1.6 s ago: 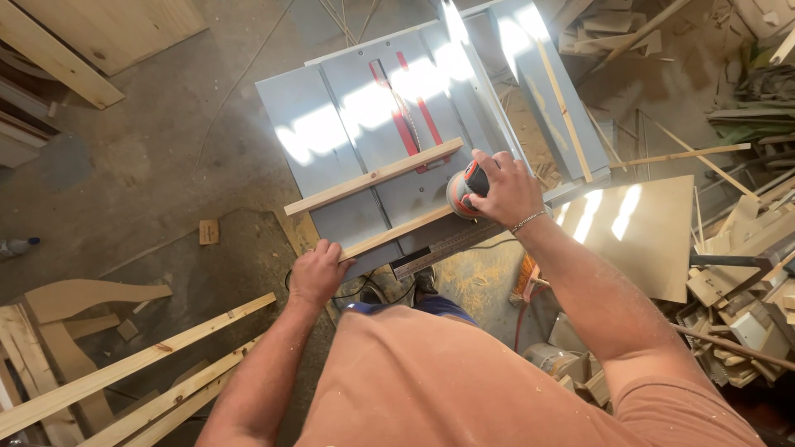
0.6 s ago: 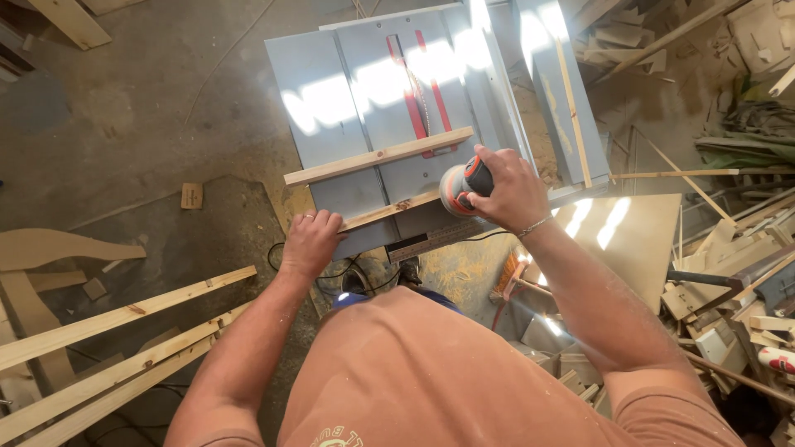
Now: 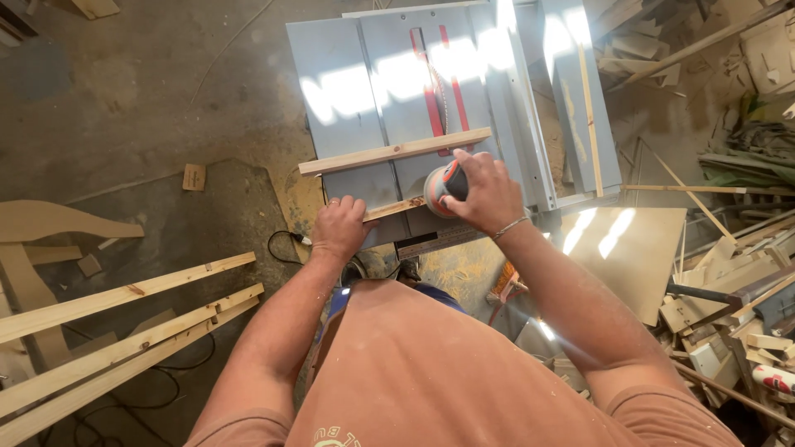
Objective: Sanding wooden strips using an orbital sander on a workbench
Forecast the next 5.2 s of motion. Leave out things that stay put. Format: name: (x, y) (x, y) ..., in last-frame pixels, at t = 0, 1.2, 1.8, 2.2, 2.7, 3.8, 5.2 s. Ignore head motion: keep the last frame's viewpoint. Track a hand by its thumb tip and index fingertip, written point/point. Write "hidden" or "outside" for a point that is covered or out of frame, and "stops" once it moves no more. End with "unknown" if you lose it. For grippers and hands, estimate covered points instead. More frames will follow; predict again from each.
gray and orange orbital sander: (447, 187) (477, 186) (506, 183) (473, 188) (415, 204) (510, 194) (418, 206)
right hand: (447, 204)/(457, 154) (477, 199)/(489, 156) (507, 193)/(525, 150) (473, 201)/(484, 157) (409, 223)/(413, 175) (512, 205)/(529, 161) (419, 224)/(420, 174)

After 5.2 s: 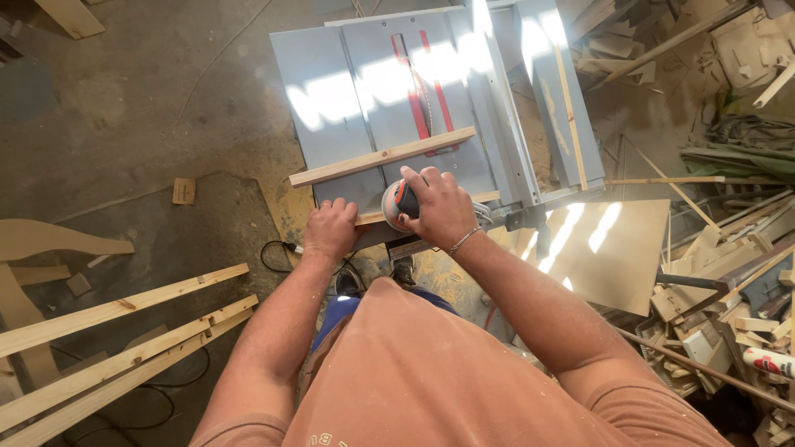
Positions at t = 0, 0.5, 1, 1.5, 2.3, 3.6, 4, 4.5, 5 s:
gray and orange orbital sander: (405, 202) (393, 201) (393, 200) (457, 184) (408, 201) (371, 217) (355, 226) (403, 212) (391, 214)
left hand: (364, 228)/(349, 218) (363, 225)/(348, 216) (362, 221)/(347, 215) (370, 227)/(348, 217) (363, 220)/(349, 214) (348, 236)/(338, 222) (345, 240)/(338, 225) (352, 238)/(340, 225) (353, 236)/(340, 225)
right hand: (407, 221)/(405, 171) (393, 221)/(390, 173) (393, 219)/(391, 171) (463, 200)/(466, 154) (407, 217)/(411, 171) (374, 235)/(365, 189) (359, 246)/(346, 201) (412, 228)/(404, 184) (399, 233)/(391, 186)

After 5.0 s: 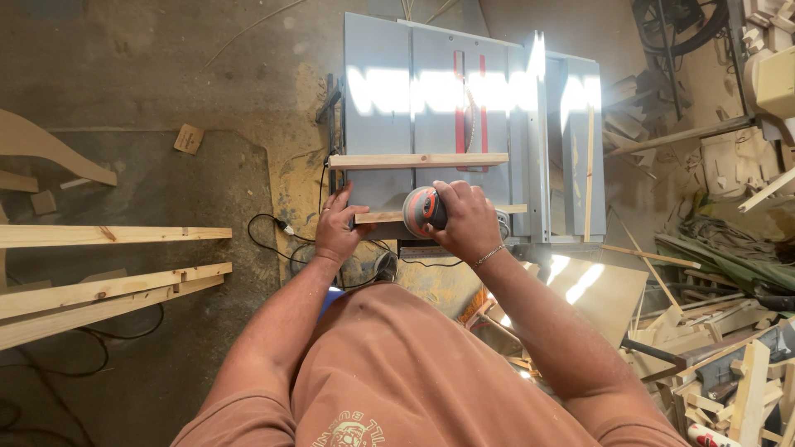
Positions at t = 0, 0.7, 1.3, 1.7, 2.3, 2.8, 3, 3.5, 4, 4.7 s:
gray and orange orbital sander: (429, 211) (423, 212) (460, 208) (419, 213) (385, 217) (379, 218) stops
right hand: (430, 231)/(437, 184) (424, 232)/(430, 187) (463, 225)/(471, 181) (423, 234)/(426, 187) (386, 237)/(385, 189) (382, 238)/(379, 190) (381, 238)/(375, 190) (380, 241)/(374, 192) stops

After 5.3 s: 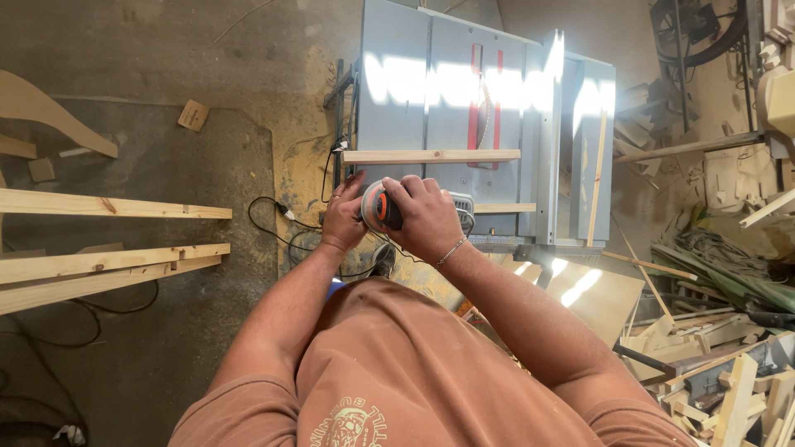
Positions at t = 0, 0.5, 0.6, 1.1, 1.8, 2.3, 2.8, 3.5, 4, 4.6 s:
gray and orange orbital sander: (386, 207) (384, 208) (385, 207) (431, 204) (451, 197) (413, 199) (387, 202) (464, 199) (489, 195) (430, 205)
right hand: (388, 233)/(385, 183) (385, 232)/(382, 182) (385, 231)/(383, 181) (433, 228)/(440, 181) (451, 214)/(463, 169) (415, 217)/(420, 170) (384, 222)/(388, 175) (465, 216)/(479, 172) (490, 207)/(508, 167) (430, 225)/(441, 177)

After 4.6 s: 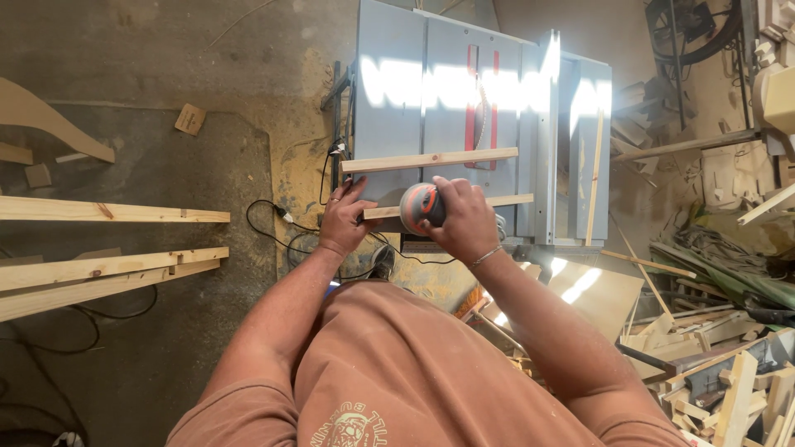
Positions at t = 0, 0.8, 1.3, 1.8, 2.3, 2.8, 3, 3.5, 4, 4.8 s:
gray and orange orbital sander: (426, 207) (416, 208) (501, 198) (537, 201) (487, 203) (428, 209) (441, 204) (515, 198) (468, 202) (498, 192)
short pine wood strip: (448, 206) (449, 208) (448, 208) (431, 211) stops
left hand: (383, 221)/(376, 204) (377, 217)/(374, 205) (383, 220)/(376, 204) (360, 211)/(347, 225) (384, 228)/(371, 197) (386, 230)/(375, 197) (384, 229)/(374, 199) stops
right hand: (427, 227)/(436, 179) (417, 232)/(426, 182) (501, 212)/(523, 173) (535, 210)/(564, 176) (486, 218)/(502, 176) (421, 228)/(430, 181) (435, 221)/(447, 176) (515, 208)/(537, 171) (465, 217)/(480, 175) (496, 205)/(516, 166)

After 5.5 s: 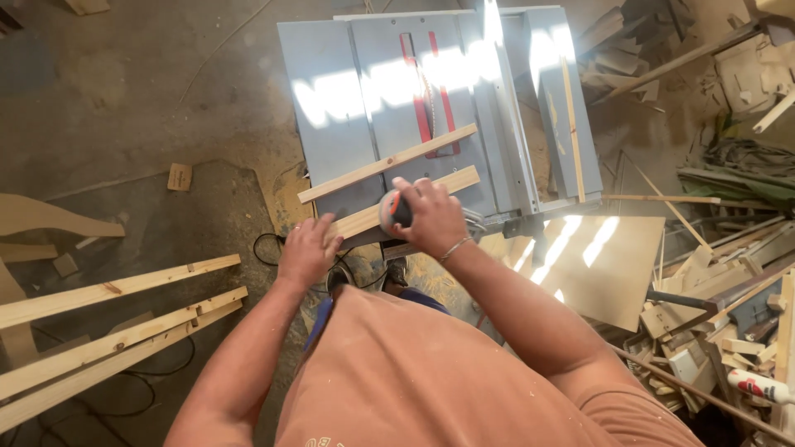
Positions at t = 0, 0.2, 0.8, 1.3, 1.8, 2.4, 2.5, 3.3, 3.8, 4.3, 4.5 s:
gray and orange orbital sander: (399, 211) (401, 212) (436, 204) (393, 215) (460, 187) (451, 189) (439, 193) (407, 199) (479, 172) (463, 180) (440, 188)
left hand: (341, 242)/(332, 218) (334, 248)/(328, 237) (357, 249)/(338, 220) (356, 246)/(341, 218) stops
right hand: (398, 228)/(397, 182) (401, 229)/(403, 179) (439, 217)/(443, 171) (393, 235)/(393, 188) (463, 201)/(472, 157) (452, 202)/(460, 156) (441, 206)/(445, 162) (410, 215)/(412, 169) (481, 180)/(494, 138) (464, 191)/(473, 148) (442, 202)/(446, 157)

